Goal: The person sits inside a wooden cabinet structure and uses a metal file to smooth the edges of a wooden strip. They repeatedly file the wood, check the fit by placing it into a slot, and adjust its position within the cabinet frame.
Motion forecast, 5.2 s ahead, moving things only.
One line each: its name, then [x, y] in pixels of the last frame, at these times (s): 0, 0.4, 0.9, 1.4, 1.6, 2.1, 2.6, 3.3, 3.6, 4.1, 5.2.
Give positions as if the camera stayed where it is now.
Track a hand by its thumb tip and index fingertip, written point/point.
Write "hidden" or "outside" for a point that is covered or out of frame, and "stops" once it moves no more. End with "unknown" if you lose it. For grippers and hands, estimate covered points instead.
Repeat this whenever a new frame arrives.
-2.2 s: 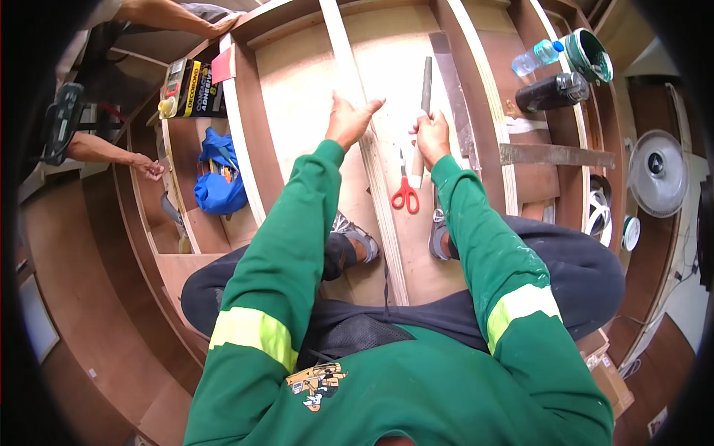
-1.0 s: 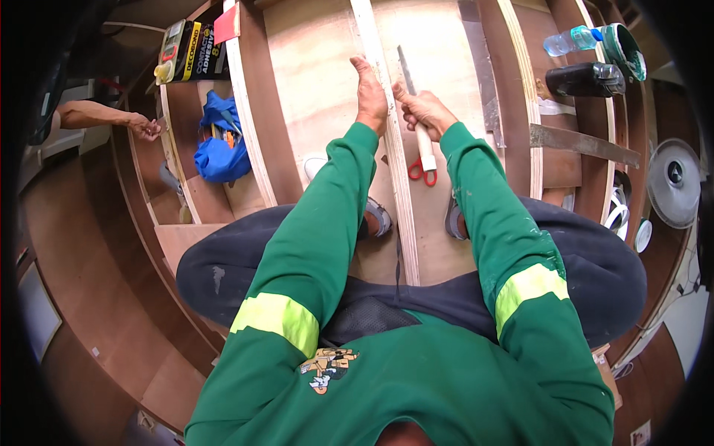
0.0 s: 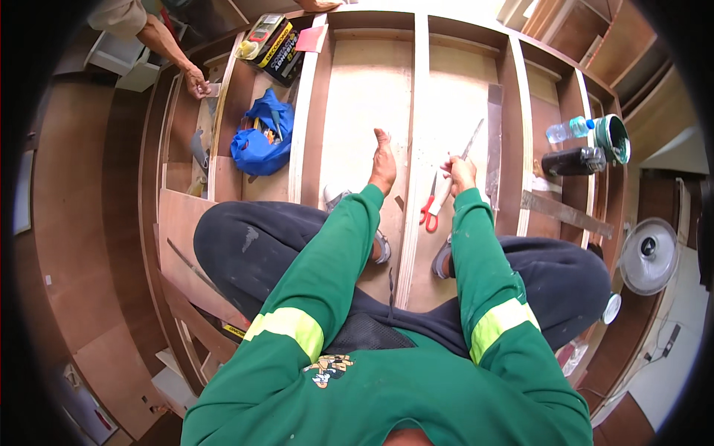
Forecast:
metal file with pale handle: [457, 167] [434, 153] [443, 156] [443, 131] [457, 133] [462, 150] [452, 64] [432, 40] [429, 40] [430, 25] [430, 25]
left hand: [377, 131]/[381, 130] [394, 138]/[410, 141] [403, 135]/[413, 138] [433, 99]/[408, 92] [428, 79]/[411, 74] [403, 12]/[405, 29] [422, 45]/[408, 41] [427, 64]/[407, 59] stops
right hand: [453, 156]/[448, 155] [426, 152]/[418, 156] [439, 144]/[429, 148] [436, 119]/[427, 124] [453, 119]/[445, 131] [463, 137]/[450, 146] [455, 76]/[456, 62] [435, 42]/[432, 32] [433, 42]/[428, 31] [435, 30]/[430, 21] [436, 30]/[428, 21]

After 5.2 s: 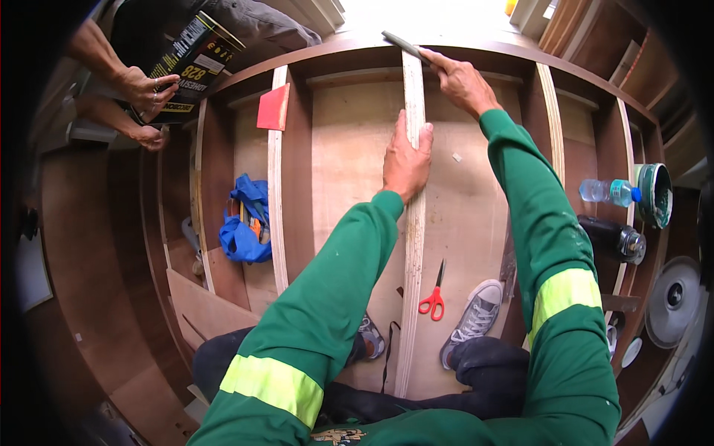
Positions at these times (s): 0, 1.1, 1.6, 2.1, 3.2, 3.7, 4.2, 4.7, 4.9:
metal file with pale handle: [426, 58] [429, 70] [428, 67] [432, 60] [427, 40] [428, 40] [435, 66] [423, 63] [419, 62]
left hand: [429, 125]/[401, 111] [427, 125]/[400, 111] [431, 125]/[401, 111] [431, 125]/[402, 110] [431, 124]/[400, 113] [433, 124]/[404, 112] [431, 125]/[403, 112] [442, 125]/[419, 111] [421, 126]/[398, 114]
right hand: [435, 65]/[423, 51] [433, 71]/[440, 73] [444, 72]/[429, 61] [458, 65]/[436, 54] [442, 18]/[432, 14] [447, 16]/[446, 15] [440, 66]/[442, 75] [444, 66]/[436, 50] [420, 61]/[422, 67]

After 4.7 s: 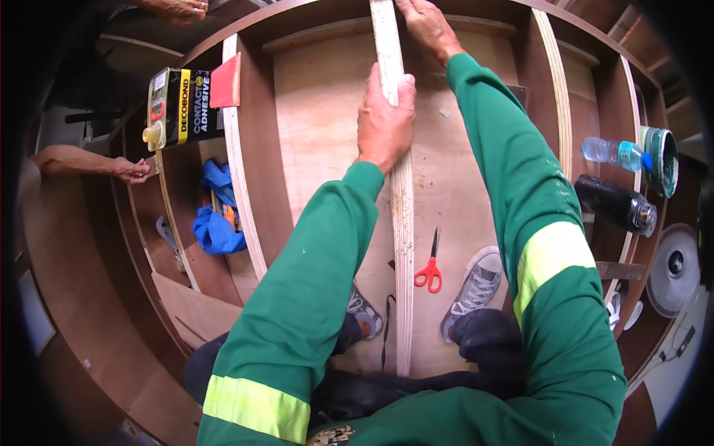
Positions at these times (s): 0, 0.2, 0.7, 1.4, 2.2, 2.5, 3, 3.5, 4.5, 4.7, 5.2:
metal file with pale handle: [382, 14] [377, 14] [399, 61] [436, 85] [440, 194] [437, 198] [428, 215] [444, 218] [442, 72] [427, 127] [423, 27]
left hand: [412, 81]/[383, 68] [387, 85]/[359, 75] [386, 92]/[364, 82] [421, 202]/[381, 176] [427, 238]/[392, 212] [423, 236]/[385, 209] [424, 238]/[388, 206] [426, 239]/[390, 208] [390, 153]/[352, 124] [323, 93]/[287, 68] [253, 375]/[232, 325]
right hand: [407, 15]/[396, 0] [378, 13]/[382, 19] [400, 64]/[404, 72] [431, 93]/[446, 90] [437, 201]/[447, 192] [435, 201]/[446, 195] [429, 216]/[442, 210] [443, 225]/[456, 218] [442, 79]/[457, 79] [440, 140]/[443, 136] [423, 35]/[432, 38]

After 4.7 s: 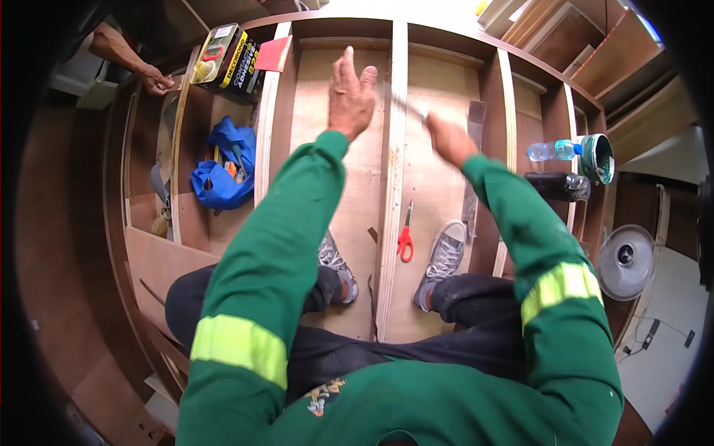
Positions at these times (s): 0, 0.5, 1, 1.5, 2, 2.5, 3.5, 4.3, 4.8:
metal file with pale handle: [424, 118] [440, 52] [442, 141] [438, 71] [432, 44] [424, 41] [483, 174] [475, 238] [448, 274]
brown wood veneer strip: [515, 231] [515, 231] [515, 231] [515, 231] [515, 231] [515, 231] [515, 231] [515, 231] [550, 247]
left hand: [375, 69]/[350, 49] [278, 243]/[271, 192] [271, 242]/[263, 190] [251, 240]/[236, 195] [263, 236]/[245, 188] [272, 239]/[255, 188] [383, 22]/[363, 36] [390, 198]/[376, 201] [435, 289]/[428, 261]
right hand: [433, 128]/[434, 127] [434, 59]/[438, 63] [441, 150]/[445, 147] [436, 75]/[443, 78] [428, 52]/[433, 54] [416, 44]/[424, 47] [456, 192]/[459, 200] [447, 235]/[447, 237] [558, 232]/[549, 227]

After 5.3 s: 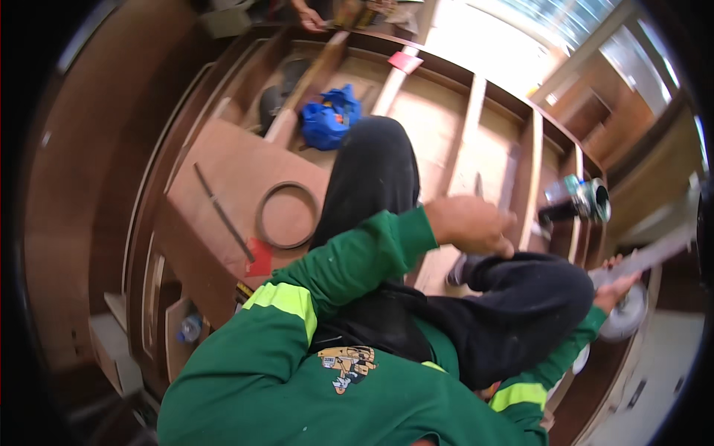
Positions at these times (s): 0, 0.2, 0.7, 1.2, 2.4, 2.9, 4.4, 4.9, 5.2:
brown wood veneer strip: [647, 255] [680, 235] [543, 169] [507, 178] [500, 180] [500, 173] hidden [517, 136] [531, 143]
left hand: [507, 251]/[499, 223] [540, 231]/[534, 203] [506, 132]/[516, 155] [482, 147]/[500, 155] [437, 114]/[462, 112] [440, 113]/[465, 107] [488, 180]/[511, 167] [514, 157]/[537, 128] [514, 158]/[527, 124]
right hand: [637, 265]/[628, 245] [671, 261]/[661, 239] [524, 222]/[529, 222] [488, 230]/[508, 227] [536, 247]/[522, 244] [535, 243]/[524, 241] [533, 183]/[531, 186] [556, 188]/[551, 189] [529, 294]/[530, 292]

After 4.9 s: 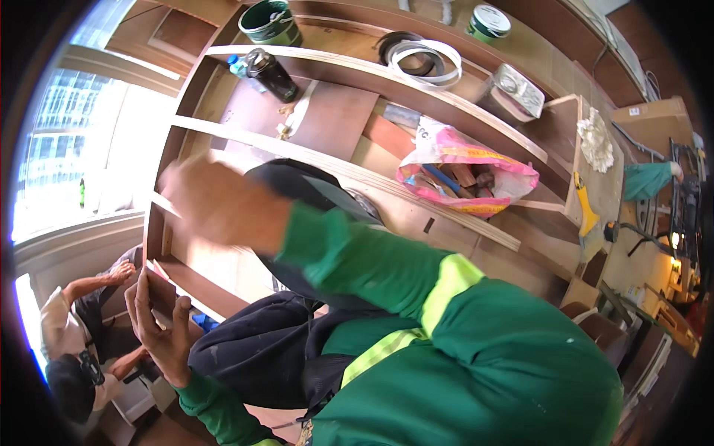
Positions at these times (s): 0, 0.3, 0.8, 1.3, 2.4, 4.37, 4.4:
brown wood veneer strip: [162, 295] [162, 295] [163, 295] [201, 271] [216, 258] [225, 255] [226, 255]
small grey sanding block: [403, 115] [397, 108] [400, 95] [279, 168] [262, 180] [251, 183] [258, 184]
left hand: [179, 298]/[143, 272] [179, 312]/[147, 284] [195, 261]/[157, 240] [249, 211]/[205, 184] [250, 190]/[215, 165] [260, 189]/[229, 162] [261, 187]/[231, 161]
right hand: [193, 208]/[200, 201] [397, 102]/[395, 98] [401, 102]/[402, 95] [281, 157]/[272, 138] [267, 190]/[248, 157] [272, 180]/[233, 150] [274, 180]/[236, 150]

